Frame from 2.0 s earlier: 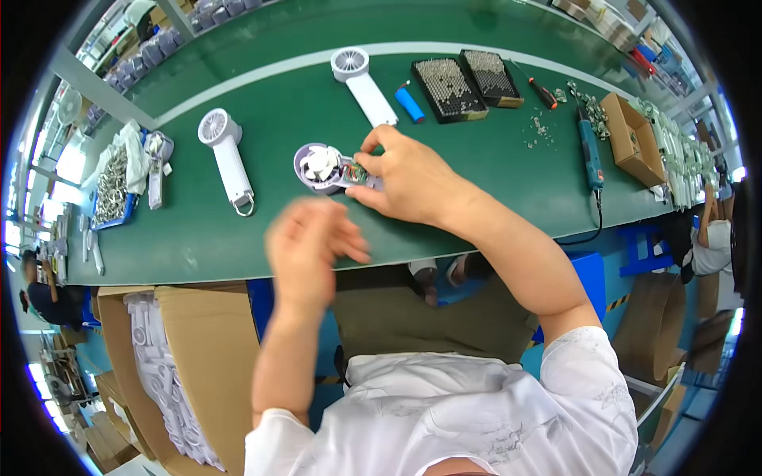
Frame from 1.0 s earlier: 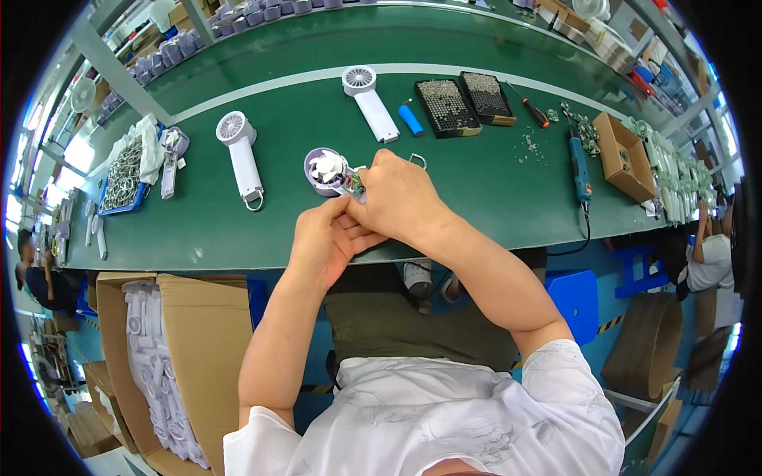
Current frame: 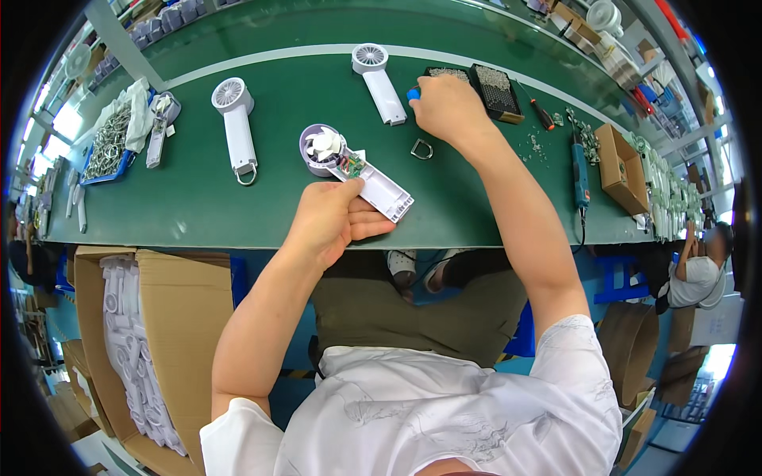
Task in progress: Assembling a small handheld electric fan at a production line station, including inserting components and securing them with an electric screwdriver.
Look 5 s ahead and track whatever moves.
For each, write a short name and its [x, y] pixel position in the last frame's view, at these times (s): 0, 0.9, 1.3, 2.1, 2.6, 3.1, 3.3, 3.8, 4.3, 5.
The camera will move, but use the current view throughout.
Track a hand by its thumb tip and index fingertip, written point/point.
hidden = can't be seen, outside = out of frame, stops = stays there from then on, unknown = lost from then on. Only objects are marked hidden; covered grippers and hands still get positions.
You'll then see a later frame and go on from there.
open lilac fan body with blades and circuit board: [352, 168] [347, 172] [348, 171] [348, 167] [355, 178] [367, 221] [369, 222] [378, 222] [383, 218] [386, 216]
blue cylindrical battery: [416, 99] [423, 116] [400, 134] [391, 159] [394, 173] [411, 213] [414, 216] [424, 218] [434, 224] [418, 211]
left hand: [362, 178]/[379, 189] [368, 187]/[372, 196] [371, 186]/[376, 194] [369, 181]/[373, 192] [352, 234]/[387, 239] [384, 255]/[419, 233] [394, 259]/[423, 235] [395, 262]/[420, 242] [395, 254]/[424, 237] [402, 252]/[428, 233]
right hand: [416, 101]/[424, 93] [393, 104]/[389, 106] [375, 140]/[373, 138] [371, 176]/[380, 170] [381, 190]/[393, 182] [397, 230]/[408, 222] [398, 236]/[411, 228] [399, 231]/[402, 214] [411, 197]/[402, 201] [401, 209]/[408, 207]

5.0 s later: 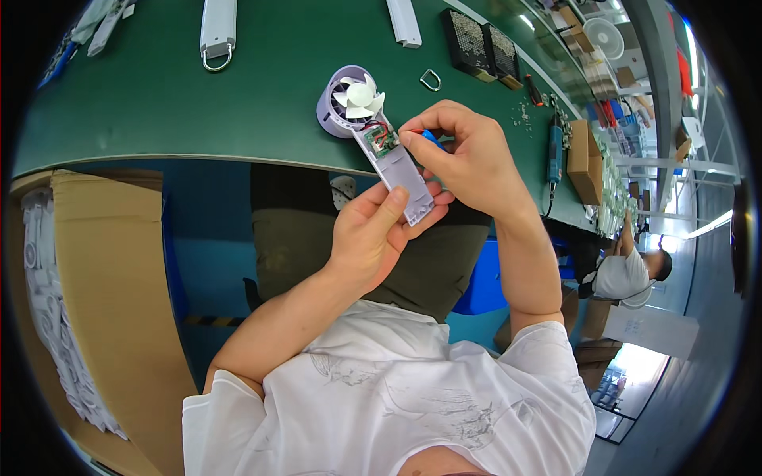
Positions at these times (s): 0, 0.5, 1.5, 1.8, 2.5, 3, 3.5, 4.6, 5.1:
right hand: [408, 137]/[409, 137] [414, 141]/[414, 134] [411, 143]/[409, 131] [410, 148]/[414, 136] [414, 144]/[416, 134] [414, 143]/[416, 130] [410, 144]/[415, 131] [413, 143]/[413, 130] [415, 151]/[410, 136]

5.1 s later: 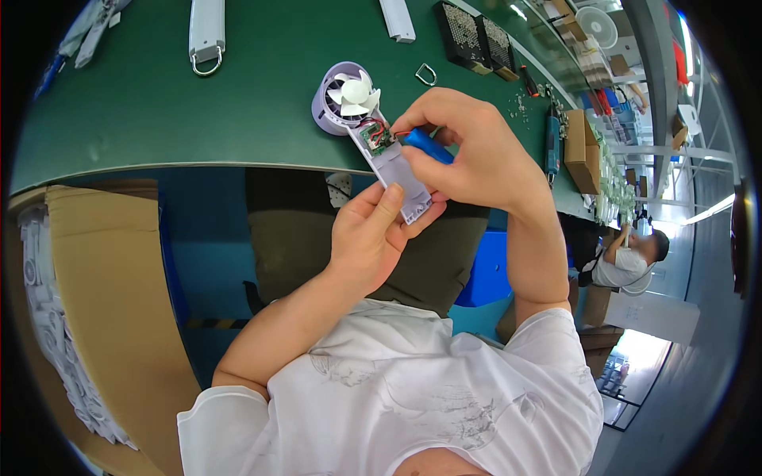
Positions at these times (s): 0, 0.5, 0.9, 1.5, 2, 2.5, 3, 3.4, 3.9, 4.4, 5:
blue cylindrical battery: [430, 148] [435, 162] [414, 165] [407, 172] [403, 169] [399, 165] [403, 172] stops
left hand: [392, 184]/[419, 170] [390, 180]/[415, 168] [388, 181]/[416, 168] [384, 181]/[413, 170] [388, 180]/[417, 168] [388, 181]/[416, 170] [385, 179]/[413, 167] [380, 181]/[409, 171] [381, 180]/[417, 170] [380, 180]/[410, 170] [369, 179]/[402, 170]
right hand: [414, 147]/[408, 131] [421, 159]/[419, 135] [425, 175]/[409, 150] [415, 184]/[412, 163] [420, 194]/[415, 171] [415, 186]/[408, 166] [443, 191]/[420, 175] [429, 197]/[414, 181] [426, 205]/[413, 182] [414, 183]/[405, 164] [407, 220]/[411, 149]

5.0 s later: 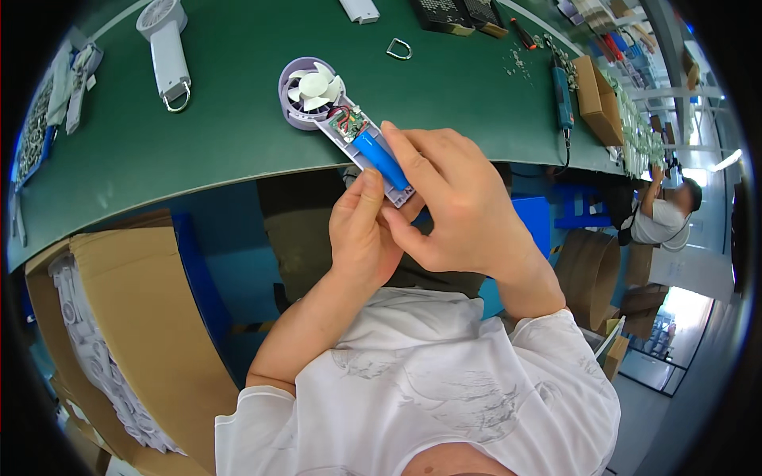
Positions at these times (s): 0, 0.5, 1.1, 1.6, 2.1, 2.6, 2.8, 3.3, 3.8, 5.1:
blue cylindrical battery: [380, 159] [375, 162] [376, 161] [379, 158] [383, 151] [387, 150] [391, 145] [397, 135] hidden hidden
left hand: [359, 170]/[394, 154] [350, 172]/[382, 149] [350, 167]/[382, 144] [352, 164]/[383, 151] [318, 180]/[316, 163] [304, 145]/[315, 41] [302, 144]/[317, 38] [307, 138]/[320, 39] [306, 139]/[324, 41] [310, 135]/[327, 43]
right hand: [402, 205]/[386, 133] [384, 188]/[380, 129] [383, 182]/[375, 129] [385, 176]/[376, 127] [389, 175]/[380, 123] [393, 170]/[378, 120] [398, 165]/[377, 118] [404, 157]/[384, 111] [361, 103]/[361, 96] [350, 108]/[350, 101]

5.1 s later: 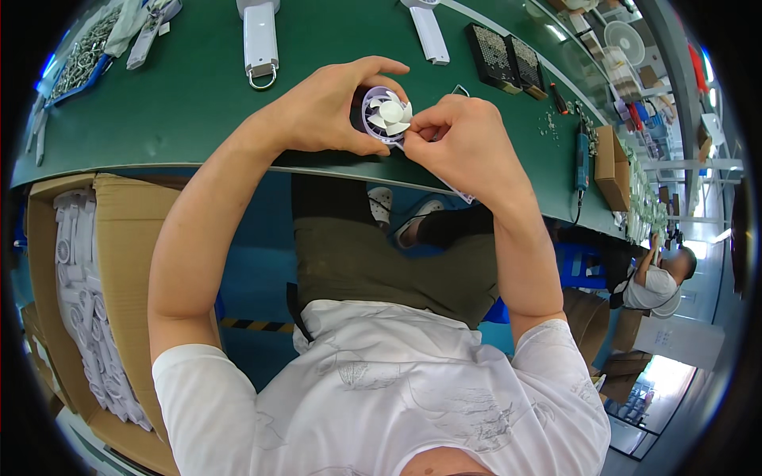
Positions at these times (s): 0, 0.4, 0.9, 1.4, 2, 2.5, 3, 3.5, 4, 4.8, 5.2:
right hand: [418, 136]/[416, 129] [449, 138]/[443, 126] [448, 144]/[425, 132] [439, 146]/[419, 137] [429, 142]/[427, 133] [427, 134]/[427, 131] [421, 138]/[422, 132] [416, 135]/[416, 132] [423, 131]/[424, 133] [445, 107]/[441, 104] [413, 27]/[435, 26]

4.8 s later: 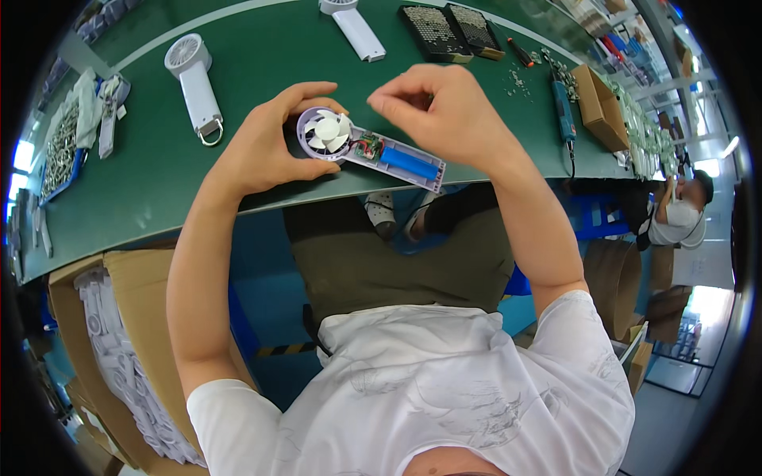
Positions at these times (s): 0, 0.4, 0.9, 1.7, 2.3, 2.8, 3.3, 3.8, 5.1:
open lilac fan body with blades and circuit board: [369, 149] [364, 152] [367, 152] [369, 153] [369, 154] [363, 156] [365, 156] [363, 156] [360, 176]
lilac fan cover with round grille: [352, 25] [350, 23] [369, 22] [382, 129] [382, 134] [369, 144] [371, 145] [369, 147] [364, 142]
right hand: [384, 106]/[383, 103] [345, 32]/[369, 23] [360, 36]/[370, 26] [394, 158]/[392, 110] [395, 161]/[390, 109] [387, 171]/[379, 114] [388, 175]/[380, 115] [386, 174]/[377, 123] [339, 176]/[365, 104]

